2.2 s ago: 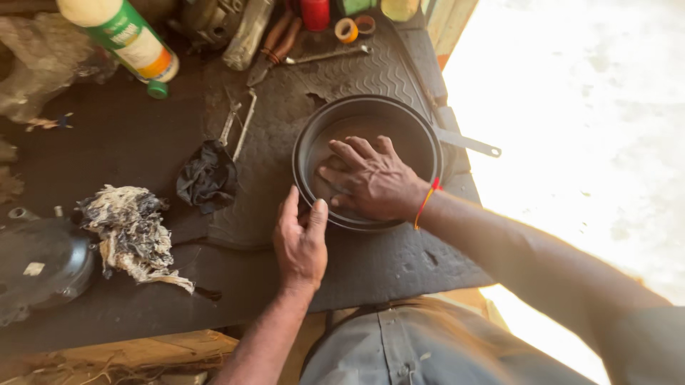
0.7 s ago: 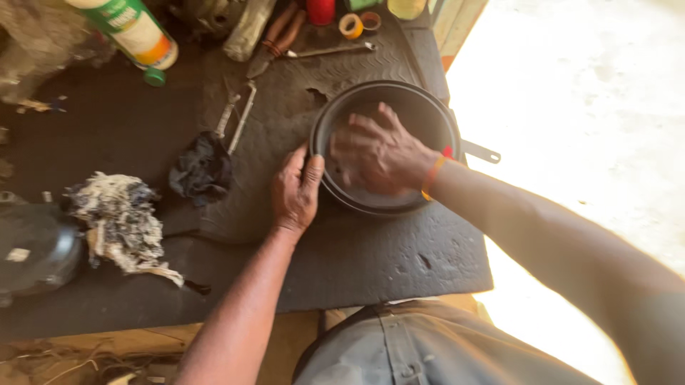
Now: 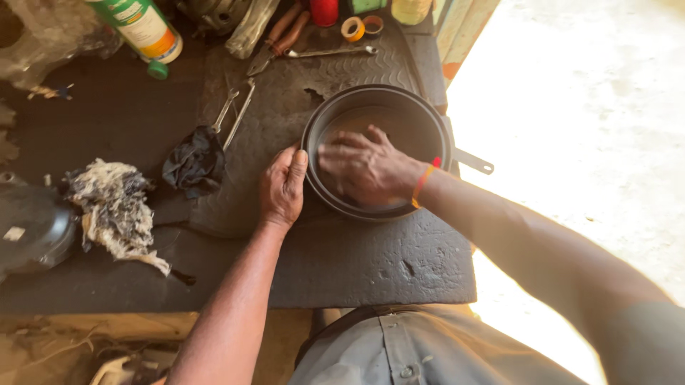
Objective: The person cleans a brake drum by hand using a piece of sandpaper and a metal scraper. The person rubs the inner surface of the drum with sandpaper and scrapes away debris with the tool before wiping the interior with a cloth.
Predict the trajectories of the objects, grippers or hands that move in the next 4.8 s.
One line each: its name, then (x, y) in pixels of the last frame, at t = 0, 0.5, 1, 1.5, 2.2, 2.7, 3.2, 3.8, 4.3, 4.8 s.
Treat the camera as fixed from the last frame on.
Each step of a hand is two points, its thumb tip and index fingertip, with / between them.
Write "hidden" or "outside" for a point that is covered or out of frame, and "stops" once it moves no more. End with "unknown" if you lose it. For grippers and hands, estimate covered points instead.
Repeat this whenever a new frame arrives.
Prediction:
round metal brake drum: (376, 152) (374, 152) (375, 148) (377, 150) (378, 151) (377, 149) (377, 151) (381, 157) (381, 148) (388, 142)
left hand: (301, 150)/(305, 138) (302, 146)/(304, 153) (301, 146)/(306, 140) (300, 146)/(305, 139) (300, 147)/(305, 140) (297, 146)/(305, 143) (300, 148)/(304, 148) (305, 149)/(308, 153) (306, 146)/(308, 137) (320, 115)/(324, 111)
right hand: (343, 188)/(323, 165) (355, 196)/(326, 175) (343, 181)/(320, 151) (352, 186)/(326, 162) (350, 170)/(336, 143) (357, 191)/(343, 164) (357, 177)/(348, 149) (360, 169)/(354, 135) (344, 190)/(325, 168) (339, 160)/(329, 139)

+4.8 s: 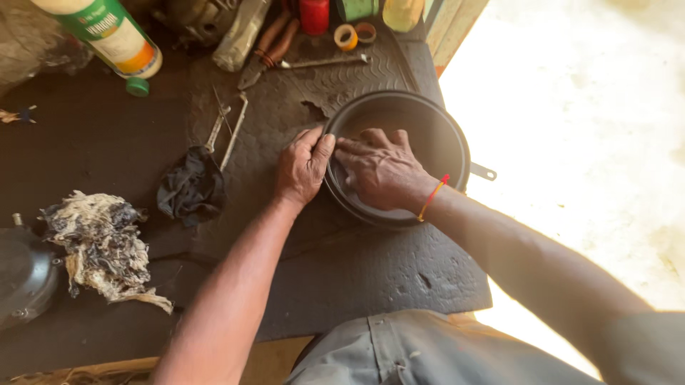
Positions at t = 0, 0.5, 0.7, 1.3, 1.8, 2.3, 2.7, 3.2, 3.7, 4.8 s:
left hand: (329, 135)/(330, 129) (320, 132)/(324, 123) (293, 152)/(302, 141) (302, 166)/(308, 157) (300, 166)/(307, 157) stops
right hand: (349, 181)/(337, 158) (359, 166)/(350, 146) (355, 185)/(337, 160) (358, 188)/(335, 152) (357, 194)/(329, 172) (368, 182)/(335, 158) (357, 193)/(343, 166) (358, 182)/(333, 153) (365, 184)/(342, 163) (386, 168)/(366, 143)

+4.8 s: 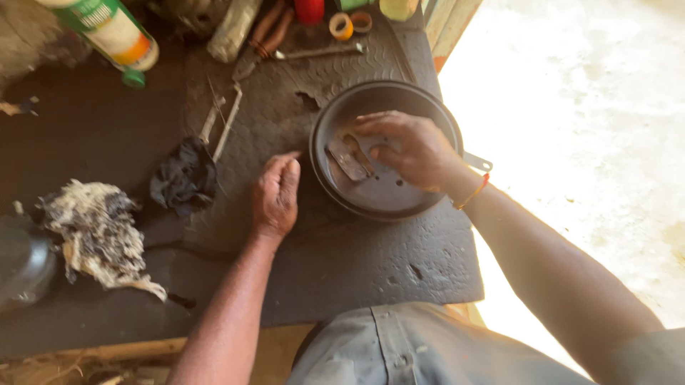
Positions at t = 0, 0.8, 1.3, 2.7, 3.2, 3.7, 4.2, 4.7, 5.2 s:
folded brown sandpaper: (350, 158) (350, 158) (350, 158) (260, 161) stops
long flat metal scraper blade: (476, 161) (480, 162) hidden (446, 57) (396, 52) (394, 61) (399, 68) (406, 62) (400, 70)
left hand: (292, 160)/(296, 152) (297, 164)/(296, 158) (300, 163)/(301, 156) (265, 169)/(254, 166) stops
right hand: (378, 160)/(356, 135) (484, 159)/(487, 170) (607, 176)/(599, 176) (371, 121)/(373, 112) (346, 111)/(347, 109) (351, 128)/(352, 125) (357, 119)/(360, 114) (360, 114)/(363, 110) (360, 138)/(362, 132)

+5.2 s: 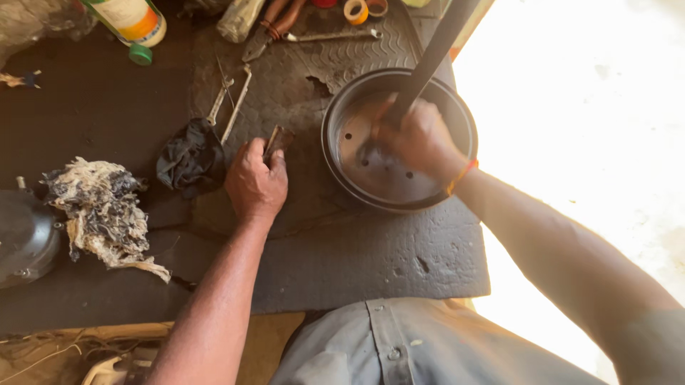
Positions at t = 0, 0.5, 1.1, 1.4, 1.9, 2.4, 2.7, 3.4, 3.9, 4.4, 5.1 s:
folded brown sandpaper: (277, 141) (276, 139) (274, 139) (276, 141) (279, 144) (284, 140) (290, 120) (320, 114) stops
long flat metal scraper blade: (430, 61) (435, 72) (538, 99) (501, 136) (502, 156) (465, 123) (477, 177) (471, 182) (467, 168) (472, 190) (464, 194)
left hand: (280, 151)/(268, 148) (282, 149)/(270, 148) (279, 150)/(267, 150) (281, 150)/(267, 153) (280, 153)/(269, 150) (285, 149)/(277, 143) (294, 131)/(290, 127) (325, 117)/(325, 111) stops
right hand: (382, 127)/(385, 122) (385, 124)/(389, 115) (431, 116)/(426, 107) (434, 121)/(426, 111) (466, 112)/(452, 84) (450, 90)/(450, 69) (396, 158)/(393, 144) (390, 155)/(375, 145) (400, 141)/(376, 135) (394, 157)/(378, 148) (377, 163)/(376, 159)

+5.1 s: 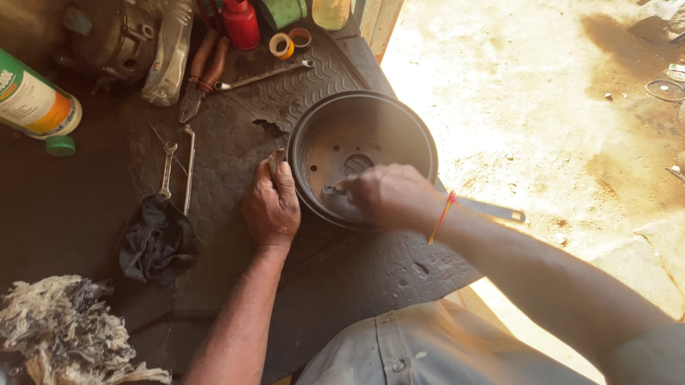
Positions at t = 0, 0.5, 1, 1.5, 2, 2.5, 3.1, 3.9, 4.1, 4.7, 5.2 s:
round metal brake drum: (362, 159) (362, 161) (364, 162) (362, 162) (369, 164) (344, 158) (351, 156) stops
folded brown sandpaper: (276, 160) (277, 162) (278, 162) (276, 161) (273, 174) (270, 186) (266, 190) stops
long flat metal scraper blade: (444, 202) (456, 191) (450, 191) (434, 177) (461, 222) (448, 147) (442, 184) (423, 164) (421, 176) (402, 169) (402, 166)
left hand: (283, 162)/(280, 160) (284, 164)/(281, 163) (284, 162)/(280, 165) (283, 163)/(279, 162) (323, 106)/(317, 115) (289, 178)/(277, 179) (276, 182)/(270, 172) stops
right hand: (351, 195)/(347, 189) (365, 181)/(350, 174) (363, 166)/(342, 164) (353, 159)/(333, 151) (375, 192)/(363, 167) (373, 160)/(338, 148) (350, 174)/(330, 180) (325, 173)/(319, 164) (330, 182)/(319, 178) (327, 167)/(299, 161) (327, 180)/(298, 180)

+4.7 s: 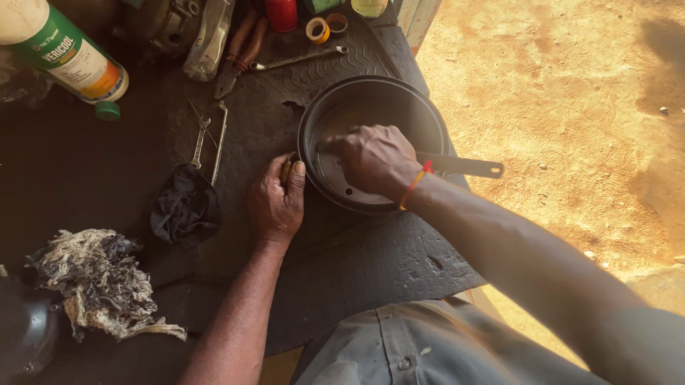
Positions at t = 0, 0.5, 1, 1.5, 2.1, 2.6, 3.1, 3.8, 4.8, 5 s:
long flat metal scraper blade: (422, 161) (421, 159) (427, 159) (425, 159) (433, 164) (429, 159) (437, 165) (458, 168) (452, 163) (459, 169)
right hand: (348, 154)/(322, 146) (346, 166)/(319, 163) (350, 162)/(325, 161) (344, 158)/(321, 155) (352, 173)/(334, 173) (342, 153)/(333, 147) (345, 155)/(337, 150) (363, 153)/(365, 145) (366, 158)/(350, 151) (370, 164)/(354, 154)

